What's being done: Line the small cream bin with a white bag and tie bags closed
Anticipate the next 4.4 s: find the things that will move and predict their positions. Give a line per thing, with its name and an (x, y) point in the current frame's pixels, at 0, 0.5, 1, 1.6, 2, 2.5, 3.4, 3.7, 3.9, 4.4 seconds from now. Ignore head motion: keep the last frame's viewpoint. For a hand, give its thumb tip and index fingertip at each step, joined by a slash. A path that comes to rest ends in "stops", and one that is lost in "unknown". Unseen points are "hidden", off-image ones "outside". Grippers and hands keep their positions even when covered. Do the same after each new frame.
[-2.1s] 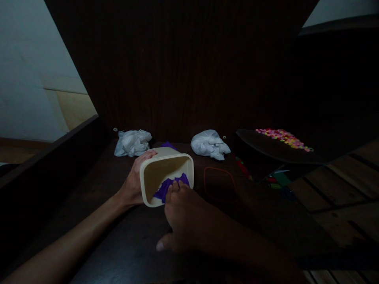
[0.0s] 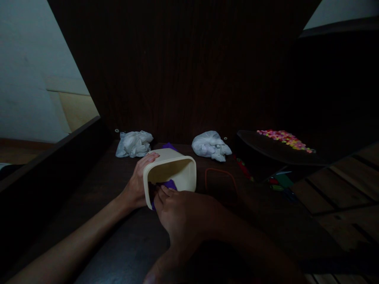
purple cloth: (165, 187) (170, 176) (166, 178) (169, 180) (165, 183) (160, 187) (161, 187) (162, 187) (162, 186) (166, 175)
right hand: (152, 265)/(148, 199) (138, 230)/(154, 180) (135, 254)/(147, 195) (141, 234)/(162, 193) (134, 233)/(145, 188) (152, 224)/(148, 194) (141, 240)/(151, 199) (142, 253)/(145, 198) (160, 276)/(150, 193) (154, 240)/(159, 179)

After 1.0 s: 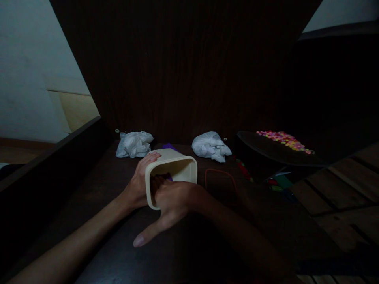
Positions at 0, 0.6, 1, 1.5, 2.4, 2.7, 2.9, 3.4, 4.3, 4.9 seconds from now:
purple cloth: (166, 178) (170, 180) (165, 184) (160, 188) (162, 187) (162, 187) (163, 187) (166, 176) (169, 189) (165, 173)
right hand: (136, 254)/(148, 195) (142, 234)/(163, 194) (134, 233)/(146, 188) (153, 224)/(149, 194) (142, 240)/(151, 200) (143, 253)/(145, 198) (161, 276)/(150, 193) (155, 240)/(159, 179) (161, 248)/(159, 193) (155, 235)/(162, 196)

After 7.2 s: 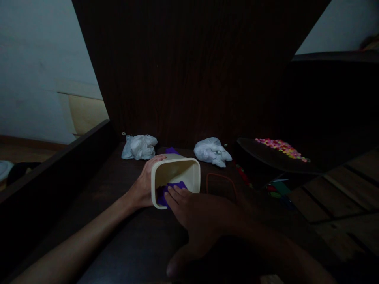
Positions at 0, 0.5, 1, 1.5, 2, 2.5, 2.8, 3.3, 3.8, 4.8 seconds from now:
small cream bin: (175, 180) (177, 180) (181, 170) (171, 176) (173, 178) (175, 179) (173, 178) (171, 177) (174, 178) (175, 180)
purple cloth: (169, 191) (178, 185) (179, 182) (159, 187) (172, 193) (169, 193) (166, 193) (162, 194) (168, 180) (176, 192)
left hand: (171, 196)/(162, 161) (172, 194)/(168, 163) (170, 190)/(171, 163) (165, 183)/(159, 158) (168, 192)/(163, 160) (171, 193)/(165, 163) (169, 191)/(163, 161) (166, 189)/(159, 157) (170, 191)/(163, 162) (170, 193)/(164, 162)
right hand: (172, 275)/(163, 193) (178, 204)/(176, 189) (170, 195)/(172, 197) (145, 209)/(152, 191) (159, 233)/(173, 200) (152, 230)/(160, 186) (149, 231)/(161, 199) (154, 282)/(159, 195) (143, 219)/(156, 189) (151, 262)/(171, 198)

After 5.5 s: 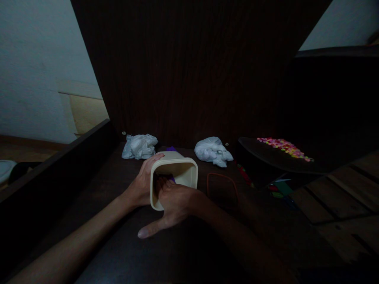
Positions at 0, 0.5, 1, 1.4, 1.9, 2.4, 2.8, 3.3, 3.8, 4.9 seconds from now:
purple cloth: (169, 181) (172, 190) (167, 186) (164, 183) (170, 189) (166, 192) (163, 194) (170, 186) hidden hidden
left hand: (168, 188)/(163, 162) (169, 195)/(165, 163) (169, 193)/(163, 161) (169, 192)/(164, 162) (172, 198)/(167, 165) (171, 193)/(165, 163) (169, 193)/(164, 162) (171, 198)/(166, 165) (170, 193)/(165, 163) (170, 197)/(165, 163)
right hand: (138, 242)/(148, 186) (174, 204)/(171, 205) (161, 190)/(161, 189) (163, 202)/(161, 202) (176, 197)/(173, 200) (158, 190)/(159, 186) (166, 208)/(162, 208) (172, 193)/(172, 197) (155, 193)/(157, 189) unknown

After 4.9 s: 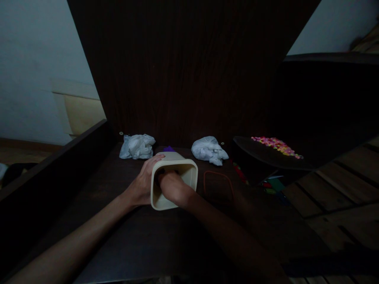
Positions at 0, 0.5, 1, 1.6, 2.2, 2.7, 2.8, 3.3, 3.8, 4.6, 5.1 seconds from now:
small cream bin: (174, 180) (172, 179) (175, 180) (174, 182) (174, 183) (174, 182) (175, 181) (175, 182) (173, 179) (177, 162) (172, 172)
purple cloth: hidden (163, 196) (171, 185) (170, 178) (174, 196) (165, 180) (165, 182) (164, 193) (170, 193) (165, 179) (158, 176)
left hand: (169, 195)/(163, 162) (167, 192)/(162, 161) (170, 197)/(165, 164) (168, 194)/(164, 161) (169, 197)/(165, 160) (168, 195)/(165, 161) (168, 194)/(165, 161) (170, 195)/(165, 160) (168, 191)/(164, 158) (164, 182)/(161, 157) (164, 181)/(160, 159)

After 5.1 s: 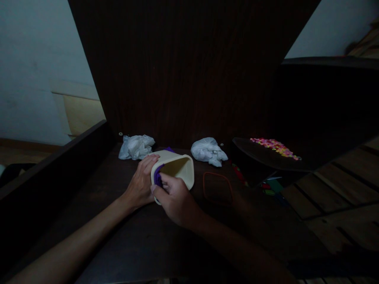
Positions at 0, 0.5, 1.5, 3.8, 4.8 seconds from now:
purple cloth: (158, 177) (153, 183) (172, 192) (161, 181) (166, 180)
left hand: (164, 182)/(159, 160) (165, 184)/(159, 159) (166, 192)/(161, 162) (165, 192)/(158, 160) (165, 195)/(161, 163)
right hand: (150, 187)/(148, 188) (130, 226)/(142, 182) (171, 229)/(170, 194) (128, 238)/(141, 184) (165, 187)/(164, 192)

